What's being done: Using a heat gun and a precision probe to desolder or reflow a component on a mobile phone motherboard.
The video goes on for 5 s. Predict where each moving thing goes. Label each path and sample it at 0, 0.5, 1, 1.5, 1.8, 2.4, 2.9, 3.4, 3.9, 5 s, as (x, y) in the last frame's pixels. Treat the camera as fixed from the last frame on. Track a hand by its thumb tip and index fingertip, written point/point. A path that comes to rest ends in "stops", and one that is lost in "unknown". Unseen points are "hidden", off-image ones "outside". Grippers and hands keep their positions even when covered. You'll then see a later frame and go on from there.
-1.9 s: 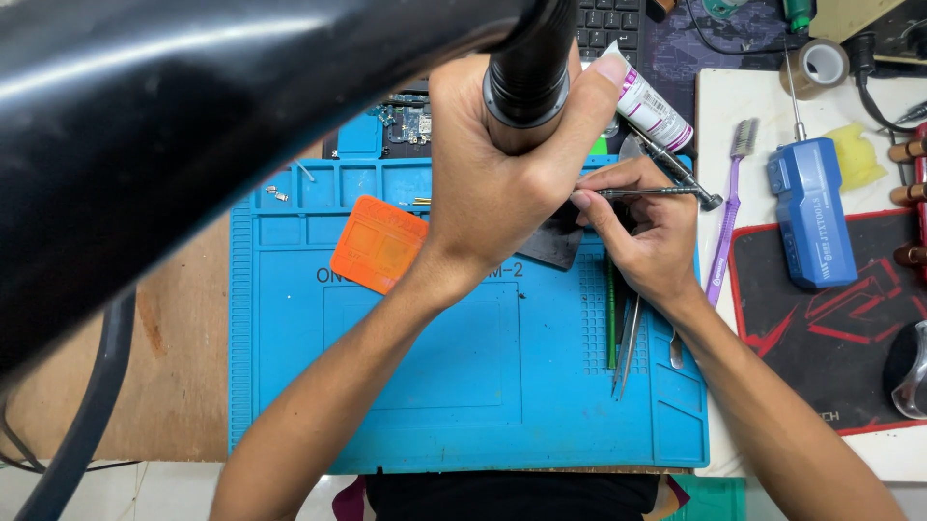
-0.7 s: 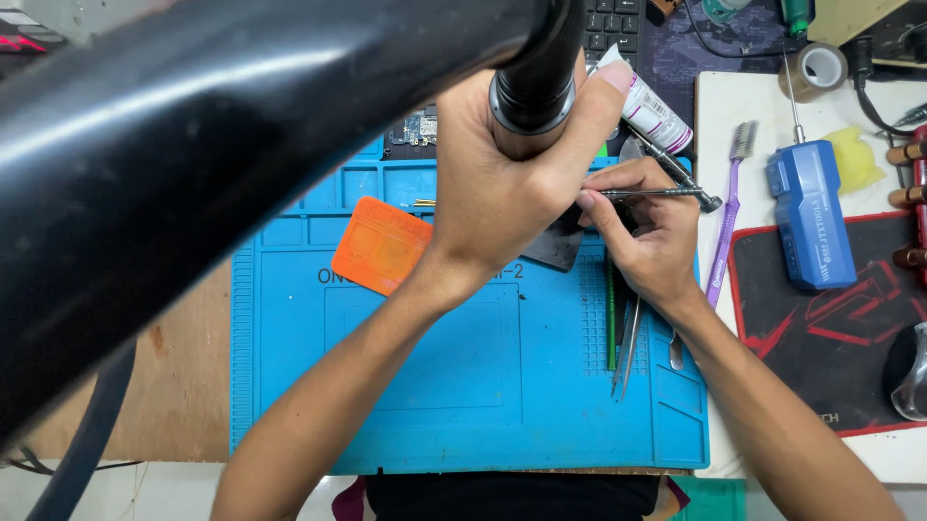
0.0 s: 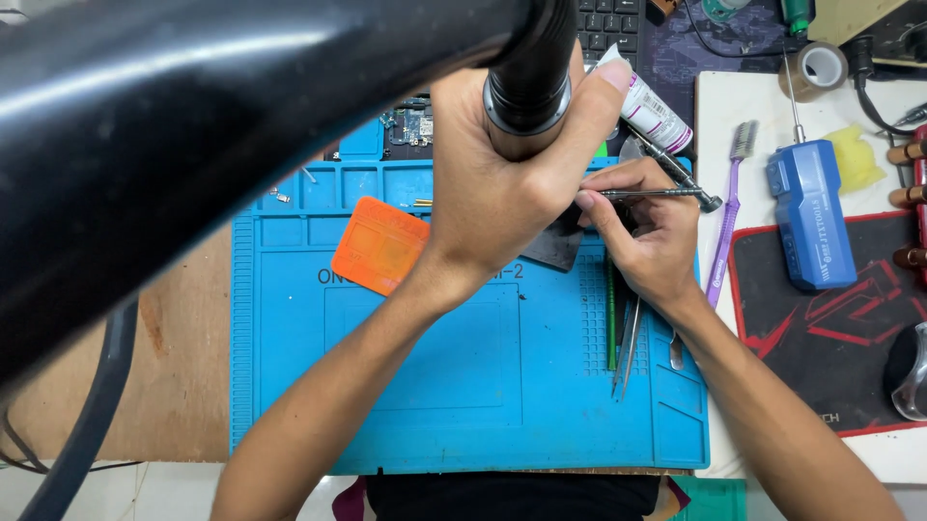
left hand: (625, 64)/(541, 147) (609, 58)/(519, 141) (613, 57)/(519, 144) (615, 60)/(536, 147) (613, 55)/(527, 142) (612, 63)/(524, 144) (611, 60)/(523, 142) (617, 66)/(534, 148) (619, 69)/(531, 150) (615, 69)/(524, 147)

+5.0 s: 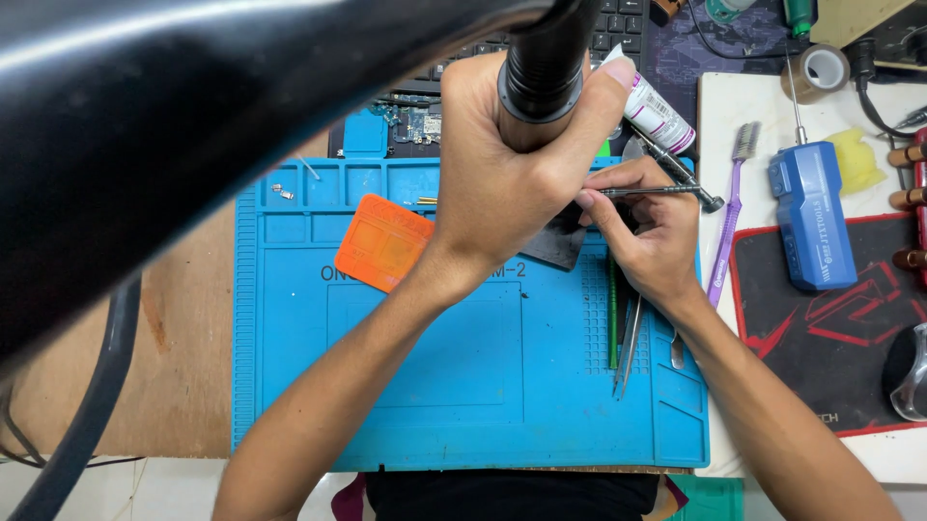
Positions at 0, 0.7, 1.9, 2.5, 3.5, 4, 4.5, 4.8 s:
thin dark metal precision probe: (634, 191) (633, 190) (635, 190) (635, 191) (636, 189) (640, 188) (643, 187) (656, 181)
right hand: (582, 193)/(583, 188) (582, 192)/(583, 186) (582, 193)/(583, 188) (583, 194)/(584, 188) (588, 191)/(588, 183) (589, 188)/(594, 182) (594, 187)/(597, 183) (625, 171)/(614, 174)

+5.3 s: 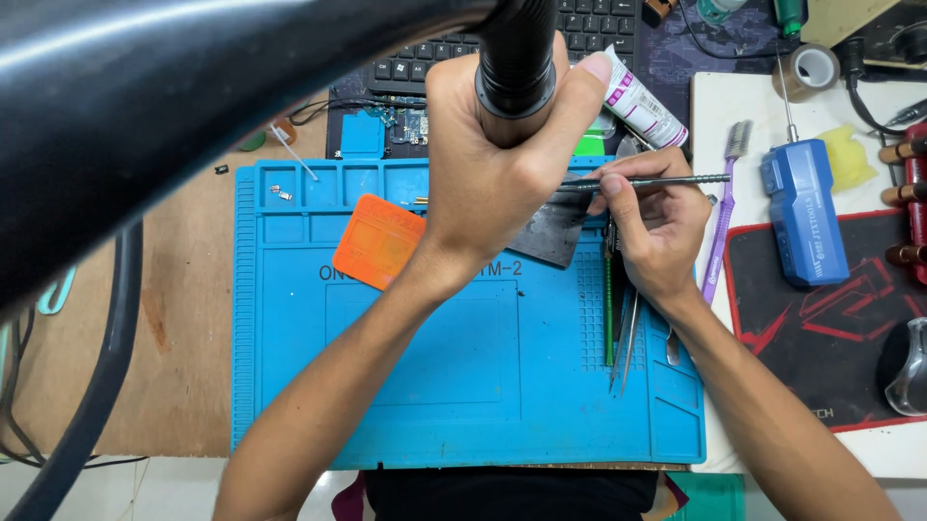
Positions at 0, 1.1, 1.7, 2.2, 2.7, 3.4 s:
thin dark metal precision probe: (645, 181) (627, 186) (626, 186) (632, 185) (641, 180) (647, 176)
right hand: (609, 175)/(605, 176) (580, 186)/(576, 182) (580, 187)/(578, 185) (584, 185)/(584, 180) (606, 174)/(601, 173) (627, 166)/(612, 169)

